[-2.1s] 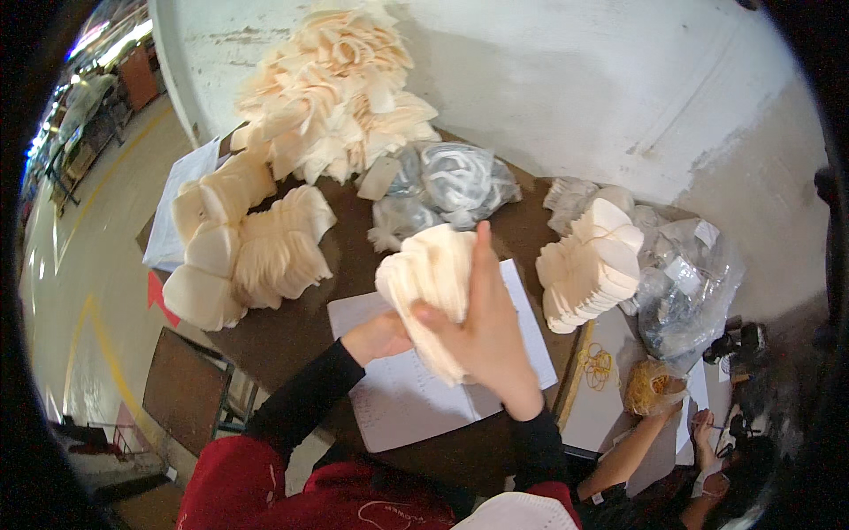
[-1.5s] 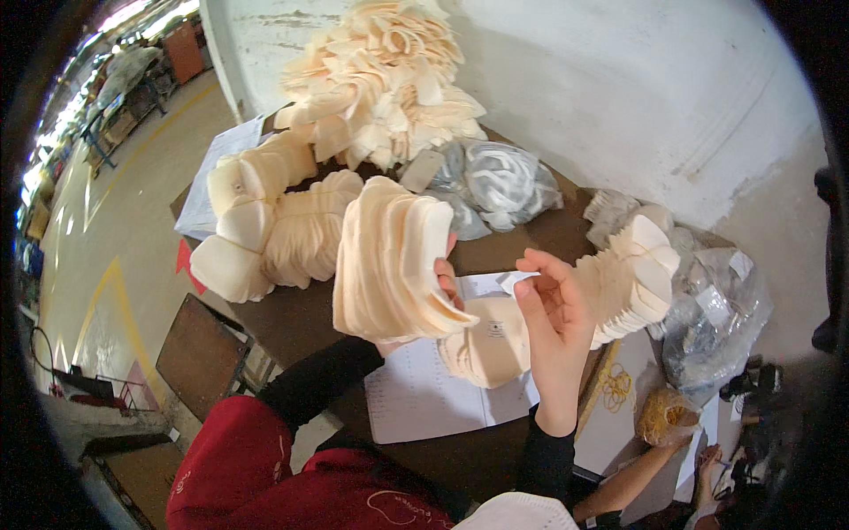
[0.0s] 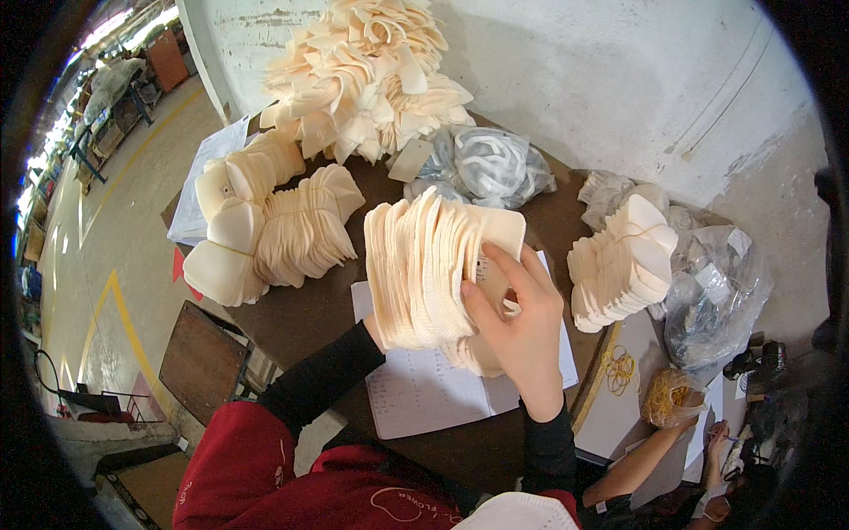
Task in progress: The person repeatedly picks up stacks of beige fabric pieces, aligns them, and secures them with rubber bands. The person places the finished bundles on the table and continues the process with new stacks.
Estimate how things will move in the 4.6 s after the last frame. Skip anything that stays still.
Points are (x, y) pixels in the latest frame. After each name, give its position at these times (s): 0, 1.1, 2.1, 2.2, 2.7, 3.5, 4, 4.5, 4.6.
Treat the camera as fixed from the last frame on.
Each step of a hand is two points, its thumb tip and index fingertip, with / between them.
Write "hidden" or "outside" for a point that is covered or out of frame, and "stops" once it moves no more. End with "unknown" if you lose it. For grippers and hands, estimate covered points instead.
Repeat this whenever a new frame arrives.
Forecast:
thick stack of beige fabric pieces: (435, 272) (439, 266) (453, 267) (448, 267) (450, 266) (455, 269) stops
left hand: (429, 279)/(450, 261) (426, 275)/(451, 260) (404, 255)/(445, 244) (405, 255)/(446, 245) (402, 255)/(447, 245) (416, 261)/(451, 252) (413, 266)/(453, 255) stops
right hand: (481, 281)/(491, 247) (482, 279)/(487, 255) (473, 284)/(492, 264) (474, 284)/(491, 265) (490, 274)/(491, 256) (476, 286)/(479, 264) (483, 281)/(489, 259) (470, 281)/(484, 257) (466, 284)/(478, 260)

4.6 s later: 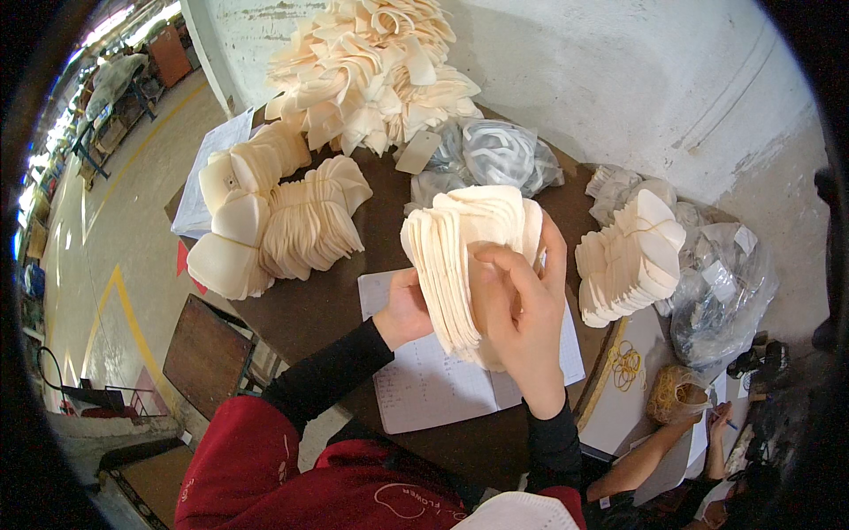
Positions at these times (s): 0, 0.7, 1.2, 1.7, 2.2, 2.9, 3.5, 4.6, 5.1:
thick stack of beige fabric pieces: (468, 265) (522, 257) (543, 246) (594, 231) (587, 249) (468, 251) (481, 284) (458, 260) (452, 252)
thin stack of beige fabric pieces: hidden (450, 273) (466, 286) (474, 265) (438, 244) (406, 240) stops
left hand: (426, 262)/(462, 249) (429, 262)/(470, 252) (439, 277)/(476, 260) (454, 278)/(472, 257) (437, 248)/(416, 195) (418, 278)/(453, 252) (408, 245)/(482, 250) (398, 238)/(461, 230) (393, 239)/(450, 231)
right hand: (475, 278)/(487, 253) (530, 263)/(607, 208) (530, 255)/(581, 207) (565, 254)/(624, 232) (569, 267)/(664, 215) (455, 282)/(553, 208) (523, 268)/(587, 202) (471, 304)/(482, 300) (460, 300)/(473, 265)

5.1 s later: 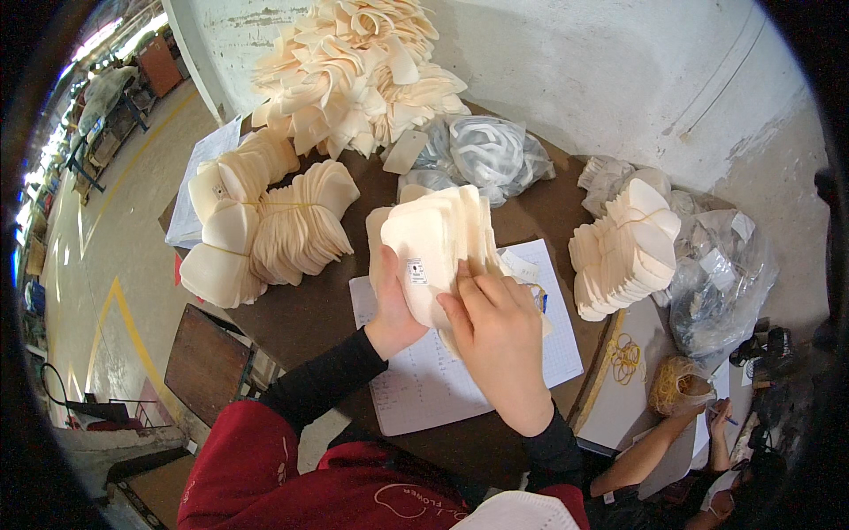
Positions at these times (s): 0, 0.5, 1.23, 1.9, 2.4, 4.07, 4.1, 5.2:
thick stack of beige fabric pieces: (440, 252) (432, 252) (465, 257) (454, 262) (434, 261) (453, 268) stops
left hand: (381, 240)/(440, 230) (380, 262)/(432, 242) (404, 237)/(454, 229) (412, 250)/(457, 239) (429, 260)/(454, 240) (411, 257)/(456, 241) (412, 257)/(456, 241) (417, 246)/(461, 234)
right hand: (449, 300)/(461, 264) (433, 300)/(471, 250) (488, 274)/(509, 228) (447, 296)/(523, 209) (464, 282)/(493, 222) (487, 273)/(490, 251) (489, 272)/(491, 251) (471, 273)/(483, 247)

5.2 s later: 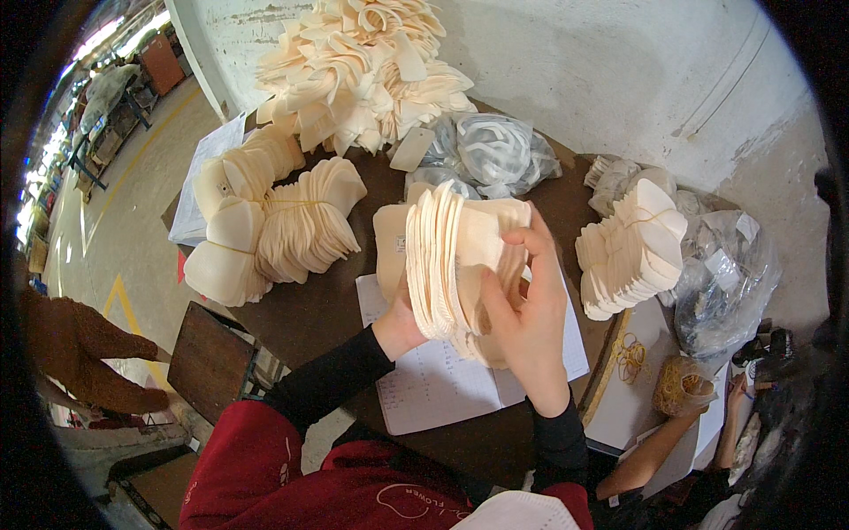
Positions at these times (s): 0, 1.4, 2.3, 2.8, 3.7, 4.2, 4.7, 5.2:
thick stack of beige fabric pieces: (464, 262) (469, 265) (475, 262) (457, 239) (440, 255) (424, 260) (442, 282) (458, 284)
yellow rubber band: hidden hidden hidden hidden hidden (631, 356) (656, 355) (653, 364)
left hand: (424, 244)/(468, 232) (412, 247)/(469, 242) (414, 247)/(473, 238) (435, 249)/(458, 235) (412, 277)/(443, 258) (380, 264)/(424, 246) (416, 282)/(450, 268) (425, 300)/(458, 277)
right hand: (481, 272)/(493, 246) (479, 278)/(488, 253) (476, 278)/(495, 241) (559, 277)/(573, 242) (465, 321)/(528, 249) (633, 349)/(637, 346) (670, 348)/(665, 343) (656, 360)/(652, 357)

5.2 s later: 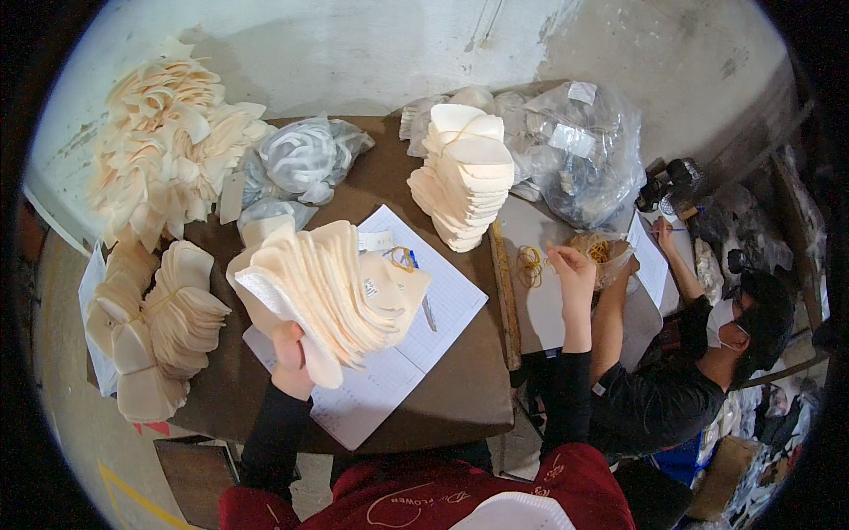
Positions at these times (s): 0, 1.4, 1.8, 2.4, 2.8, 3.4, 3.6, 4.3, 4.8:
thick stack of beige fabric pieces: (316, 294) (361, 309) (400, 332) (340, 276) (368, 303) (361, 299) (367, 312) (343, 264) (383, 184)
thin stack of beige fabric pieces: (268, 231) (268, 231) (268, 231) (268, 231) (268, 231) (268, 231) (268, 231) (268, 231) (282, 276)
yellow rubber band: (552, 257) (429, 304) (346, 321) (336, 283) (358, 288) (349, 278) (355, 284) (334, 263) (374, 174)
left hand: (293, 324)/(317, 287) (366, 345)/(371, 294) (390, 359)/(389, 309) (352, 307)/(308, 268) (370, 333)/(383, 320) (365, 330)/(384, 313) (368, 338)/(377, 331) (304, 277)/(303, 252) (277, 279)/(236, 249)
right hand: (553, 252)/(548, 252) (426, 357)/(403, 250) (389, 435)/(313, 390) (393, 309)/(433, 241) (371, 299)/(398, 231) (402, 264)/(393, 243) (407, 259)/(387, 258) (365, 282)/(392, 212) (392, 204)/(411, 174)

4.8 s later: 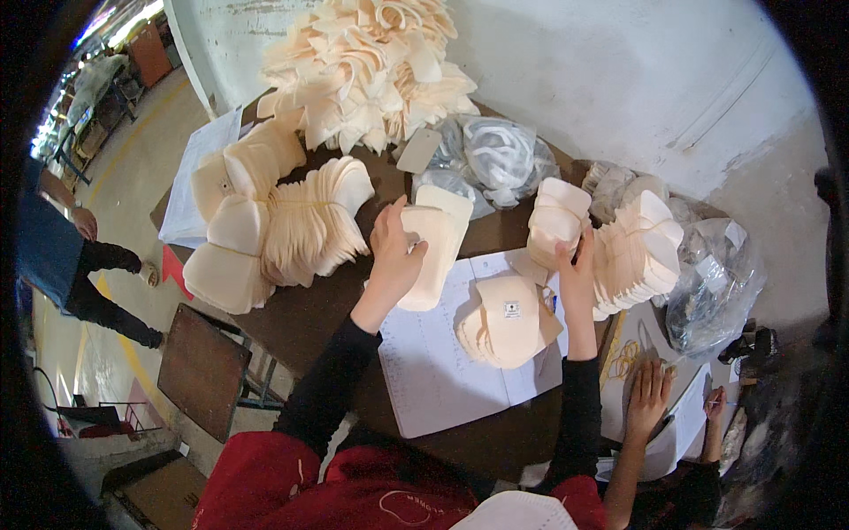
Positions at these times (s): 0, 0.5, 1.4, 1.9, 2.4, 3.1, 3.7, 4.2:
thin stack of beige fabric pieces: (430, 249) (427, 232) (447, 236) (458, 245) (434, 252) (437, 244) stops
left hand: (420, 248)/(397, 198) (415, 235)/(416, 204) (417, 218)/(418, 219) (442, 266)/(438, 222) (411, 266)/(416, 217) (419, 466)/(434, 452) (390, 441)/(393, 433) (452, 313)/(435, 313)
right hand: (558, 244)/(582, 226) (502, 279)/(507, 247) (459, 234)/(464, 217) (505, 281)/(542, 237) (514, 485)/(510, 479) (409, 523)/(409, 525) (436, 526)/(437, 525) (498, 516)/(479, 500)

